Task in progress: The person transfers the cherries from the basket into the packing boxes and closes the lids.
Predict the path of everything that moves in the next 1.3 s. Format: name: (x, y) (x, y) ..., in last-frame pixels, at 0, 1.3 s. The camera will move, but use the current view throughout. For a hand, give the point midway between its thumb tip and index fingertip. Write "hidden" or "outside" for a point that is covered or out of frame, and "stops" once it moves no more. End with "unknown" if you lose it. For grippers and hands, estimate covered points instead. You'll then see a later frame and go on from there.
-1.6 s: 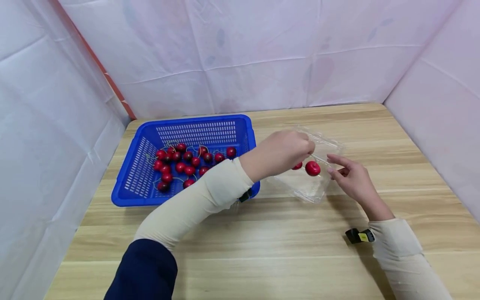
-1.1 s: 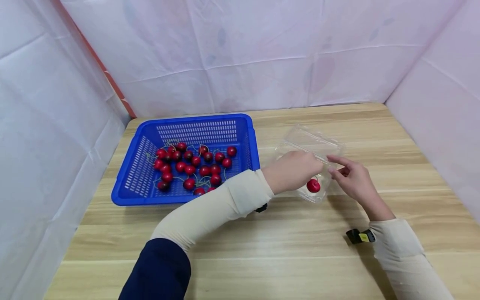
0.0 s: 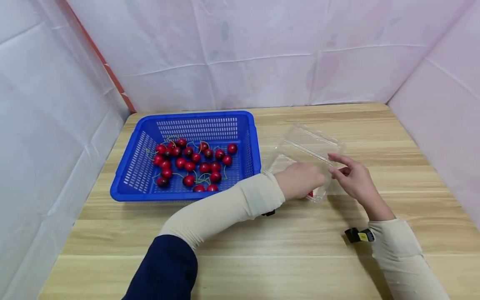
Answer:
pair of red cherries: (310, 193) (307, 182)
left hand: (321, 188) (307, 173)

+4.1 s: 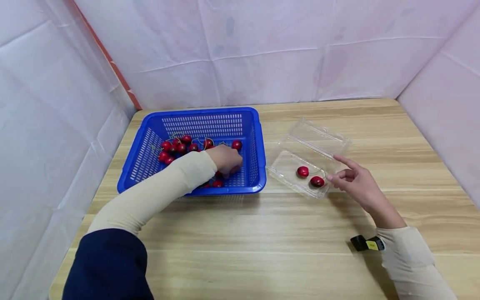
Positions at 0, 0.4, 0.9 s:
pair of red cherries: (227, 168) (232, 163) (237, 156)
left hand: (237, 177) (240, 172) (239, 163)

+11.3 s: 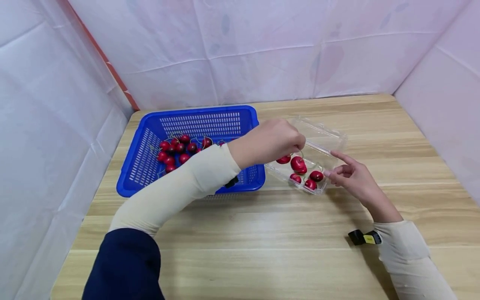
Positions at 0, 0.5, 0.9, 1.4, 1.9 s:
pair of red cherries: (290, 161) (294, 160) (292, 162) (285, 169) (281, 170)

